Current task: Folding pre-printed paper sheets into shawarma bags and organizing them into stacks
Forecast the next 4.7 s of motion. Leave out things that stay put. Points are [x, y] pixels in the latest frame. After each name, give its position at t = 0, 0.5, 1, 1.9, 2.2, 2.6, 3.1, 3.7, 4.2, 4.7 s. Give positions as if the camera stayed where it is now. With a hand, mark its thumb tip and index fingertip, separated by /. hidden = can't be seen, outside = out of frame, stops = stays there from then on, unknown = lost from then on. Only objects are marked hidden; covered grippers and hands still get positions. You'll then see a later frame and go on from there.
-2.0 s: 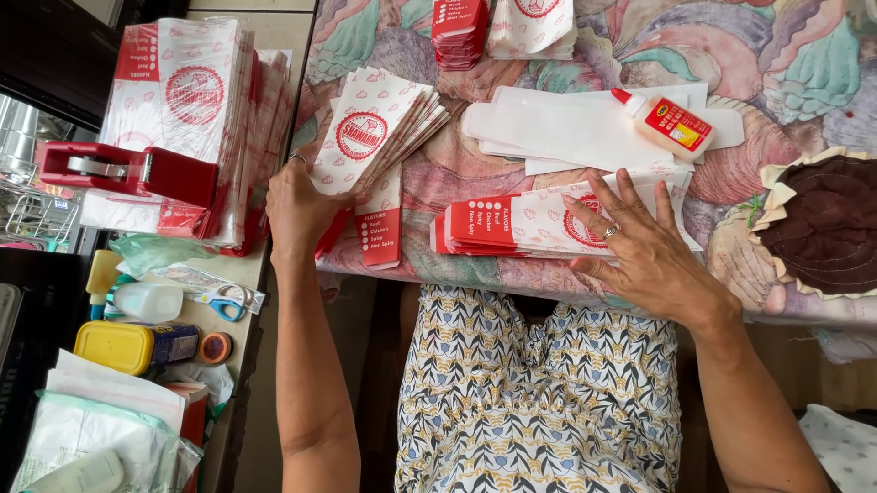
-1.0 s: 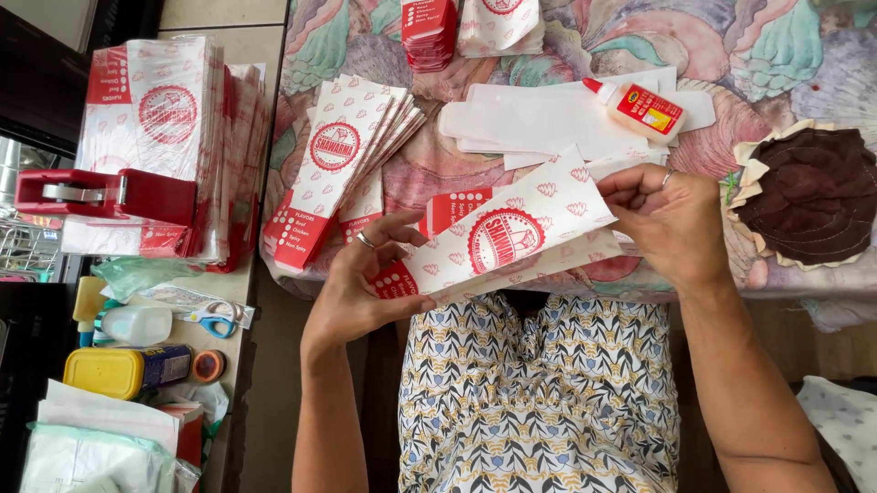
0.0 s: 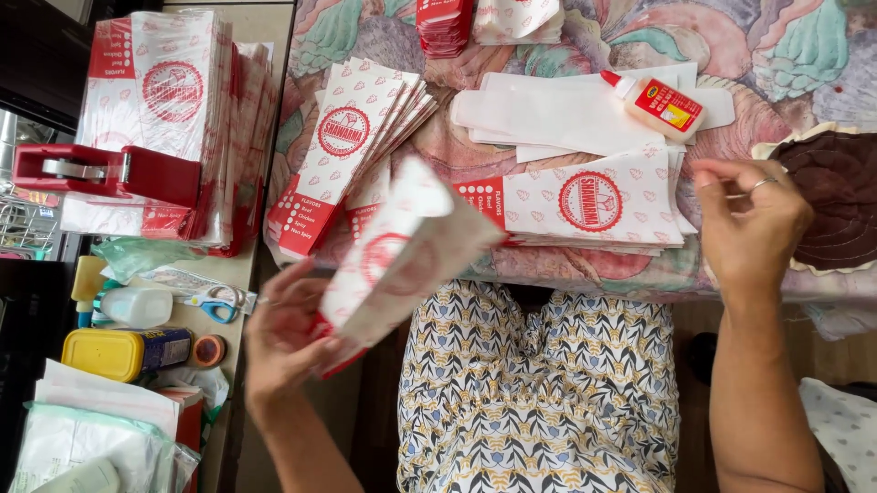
bunch of red and white shawarma bags: [393, 267] [510, 280] [491, 285] [499, 286] [494, 287] [385, 285] [480, 301] [378, 285] [496, 297] [494, 294]
red and white shawarma bag: hidden hidden [608, 247] [564, 190] [564, 190] hidden hidden hidden hidden hidden
red and white shawarma bag: hidden hidden hidden hidden [610, 244] [591, 212] [567, 194] hidden hidden hidden
red and white shawarma bag: hidden hidden hidden hidden hidden hidden hidden [588, 205] [564, 192] [564, 192]
left hand: [340, 344]/[309, 262] [441, 347]/[429, 251] [432, 343]/[415, 253] [430, 357]/[412, 256] [432, 344]/[419, 258] [346, 356]/[307, 280] [413, 357]/[397, 271] [340, 359]/[304, 282] [429, 351]/[417, 271] [433, 353]/[419, 264]
right hand: [707, 174]/[702, 161] [607, 238]/[604, 215] [624, 214]/[636, 198] [582, 243]/[589, 232] [606, 235]/[606, 201] [687, 174]/[700, 158] [567, 263]/[570, 228] [695, 167]/[710, 156] [571, 258]/[577, 232] [605, 232]/[611, 219]

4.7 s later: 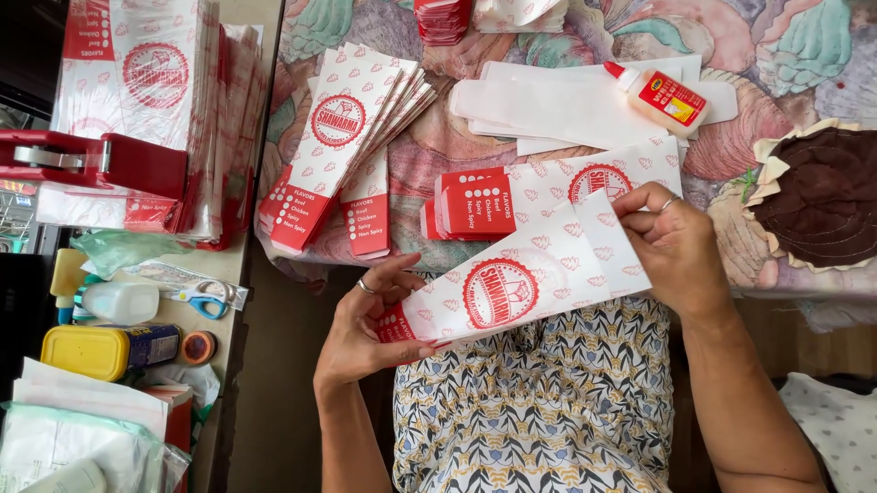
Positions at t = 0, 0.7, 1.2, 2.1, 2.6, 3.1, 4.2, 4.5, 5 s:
bunch of red and white shawarma bags: [493, 292] [406, 275] [591, 201] [544, 192] [544, 192] [544, 192] [544, 192] hidden hidden
bunch of red and white shawarma bags: [329, 142] [329, 142] [329, 142] [329, 142] [329, 142] [313, 136] [482, 259] [341, 264] [471, 283]
red and white shawarma bag: [603, 249] [574, 198] hidden hidden hidden hidden hidden hidden hidden
red and white shawarma bag: hidden hidden hidden hidden hidden hidden [600, 216] [570, 181] [561, 185]
left hand: [430, 352]/[415, 261] [350, 357]/[314, 269] [509, 248]/[522, 169] [549, 257]/[525, 158] [412, 155]/[357, 102] [317, 176]/[256, 123] [439, 314]/[420, 223] [305, 337]/[256, 257] [422, 350]/[401, 244]
right hand: [605, 228]/[612, 215] [667, 167]/[667, 164] [676, 181]/[669, 170] [561, 241]/[553, 168] [563, 243]/[563, 161] [596, 243]/[592, 170] [629, 196]/[632, 177] [686, 167]/[694, 162] [581, 247]/[589, 226]

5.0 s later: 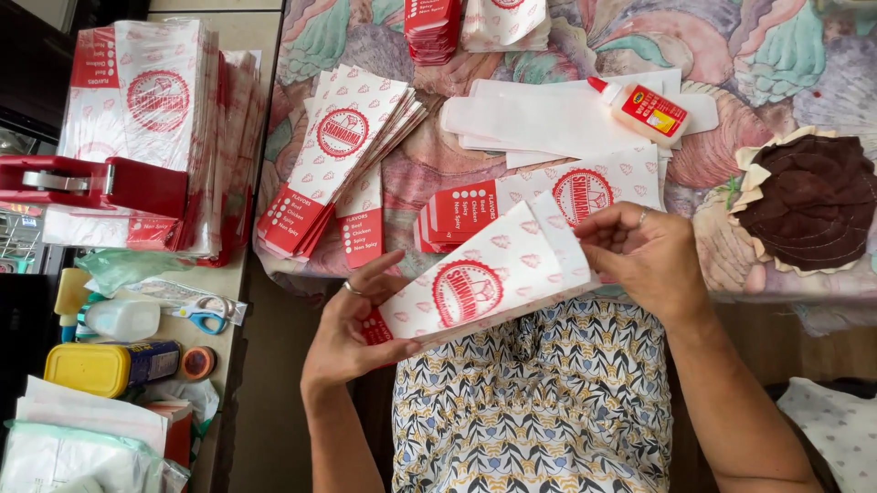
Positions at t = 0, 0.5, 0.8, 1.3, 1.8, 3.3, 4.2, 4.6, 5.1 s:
bunch of red and white shawarma bags: [466, 290] [341, 293] [413, 290] [495, 288] [478, 290] [330, 300] [496, 291] [434, 293] [385, 287]
red and white shawarma bag: [562, 244] [575, 202] [553, 194] [553, 194] [553, 194] hidden hidden hidden hidden
red and white shawarma bag: hidden hidden hidden hidden hidden [571, 201] [553, 196] hidden hidden
red and white shawarma bag: hidden hidden hidden hidden hidden hidden hidden [575, 241] [562, 186]
left hand: [419, 356]/[398, 254] [314, 357]/[271, 280] [372, 354]/[339, 268] [449, 358]/[434, 253] [437, 348]/[417, 259] [305, 368]/[259, 295] [449, 357]/[431, 259] [390, 346]/[365, 271] [352, 363]/[307, 278]
right hand: [572, 254]/[579, 233] [682, 180]/[690, 169] [658, 178]/[663, 171] [581, 254]/[579, 236] [601, 237]/[603, 218] [671, 178]/[675, 172] [581, 248]/[584, 229] [650, 194]/[664, 171] [688, 169]/[684, 158]

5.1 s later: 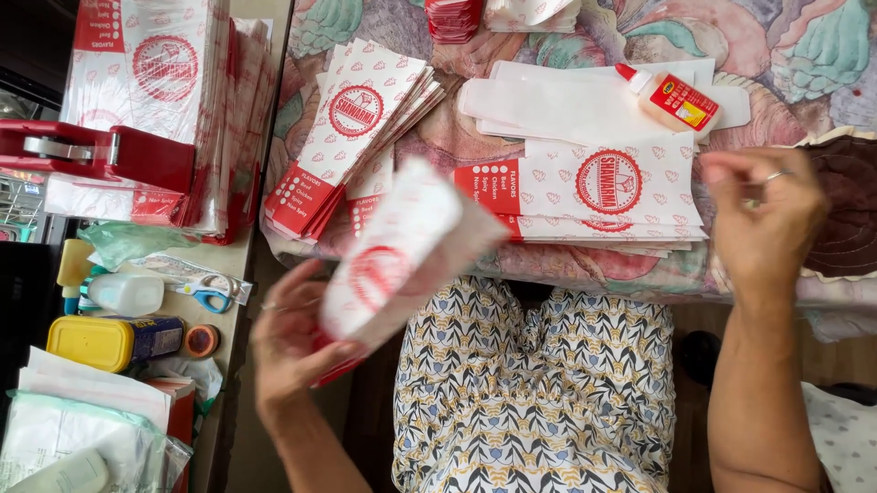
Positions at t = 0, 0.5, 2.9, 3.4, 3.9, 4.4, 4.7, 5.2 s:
bunch of red and white shawarma bags: [395, 274] [482, 284] [845, 225] [623, 195] [607, 192] hidden hidden hidden
red and white shawarma bag: hidden [595, 255] [617, 178] hidden hidden hidden hidden hidden
red and white shawarma bag: hidden hidden hidden [760, 204] outside [600, 223] [580, 225] [561, 202]
left hand: [358, 350]/[314, 261] [439, 333]/[424, 246] [576, 287]/[571, 113] [525, 232]/[534, 168] [526, 226]/[529, 151] [332, 171]/[300, 132] [367, 171]/[311, 128] [337, 156]/[288, 108]
right hand: [715, 165]/[713, 154] [636, 236]/[637, 209] outside [856, 221]/outside outside [740, 175]/[745, 155] [590, 288]/[559, 154] [553, 263]/[546, 154]

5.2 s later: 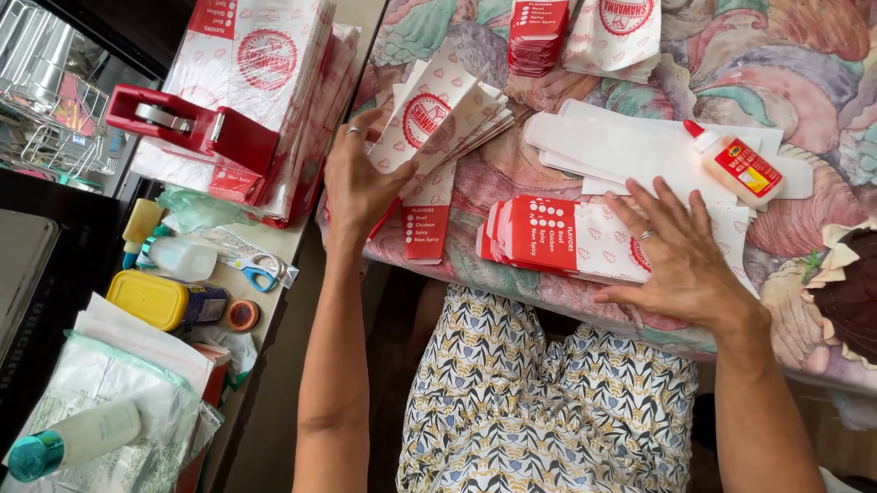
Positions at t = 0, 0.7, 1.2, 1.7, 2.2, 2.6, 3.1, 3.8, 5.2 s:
bunch of red and white shawarma bags: [414, 134] [567, 258] [544, 271] [419, 275] [566, 301] [447, 273] [550, 299] [435, 265] [382, 287]
red and white shawarma bag: [617, 242] [611, 210] hidden hidden hidden hidden hidden hidden hidden
red and white shawarma bag: hidden hidden [689, 241] [658, 236] [658, 236] [658, 236] [658, 236] hidden hidden
red and white shawarma bag: hidden hidden hidden hidden hidden [652, 257] [776, 250] [723, 255] hidden
left hand: [413, 164]/[378, 114] [514, 304]/[508, 212] [498, 310]/[490, 225] [365, 333]/[330, 246] [509, 348]/[506, 259] [403, 331]/[378, 248] [483, 339]/[475, 261] [383, 334]/[347, 249] [336, 357]/[295, 275]
right hand: [601, 300]/[613, 195] [676, 244]/[683, 215] [687, 246]/[704, 229] [783, 248]/[781, 236] [674, 290]/[683, 257] [754, 248]/[776, 232] [655, 307]/[660, 269] [625, 258]/[631, 236] [769, 245]/[776, 232]

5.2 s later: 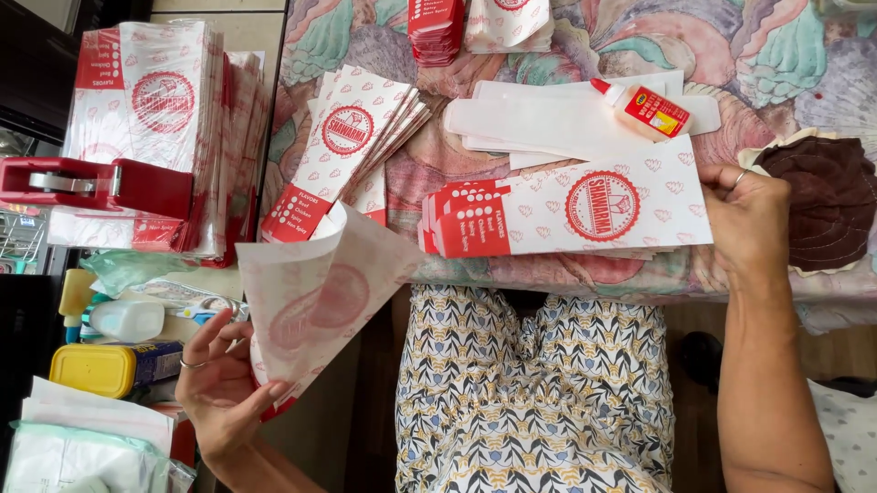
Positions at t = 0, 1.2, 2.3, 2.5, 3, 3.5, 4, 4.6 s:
bunch of red and white shawarma bags: [318, 304] [418, 294] [453, 294] [468, 298] [316, 310] [493, 293] [397, 273] [334, 156]
red and white shawarma bag: hidden hidden hidden hidden [575, 202] [559, 189] [559, 189] hidden
red and white shawarma bag: hidden hidden hidden hidden hidden hidden [581, 234] [567, 201]
left hand: [286, 383]/[227, 311] [363, 368]/[324, 285] [405, 361]/[379, 277] [409, 366]/[387, 277] [281, 394]/[219, 314] [428, 360]/[404, 266] [359, 332]/[327, 251] [342, 204]/[294, 155]
right hand: [683, 182]/[687, 168] [645, 208]/[645, 191] [610, 230]/[610, 201] [571, 246]/[569, 225] [682, 182]/[688, 170] [573, 256]/[577, 246] [684, 196]/[702, 168] [683, 168]/[692, 142]

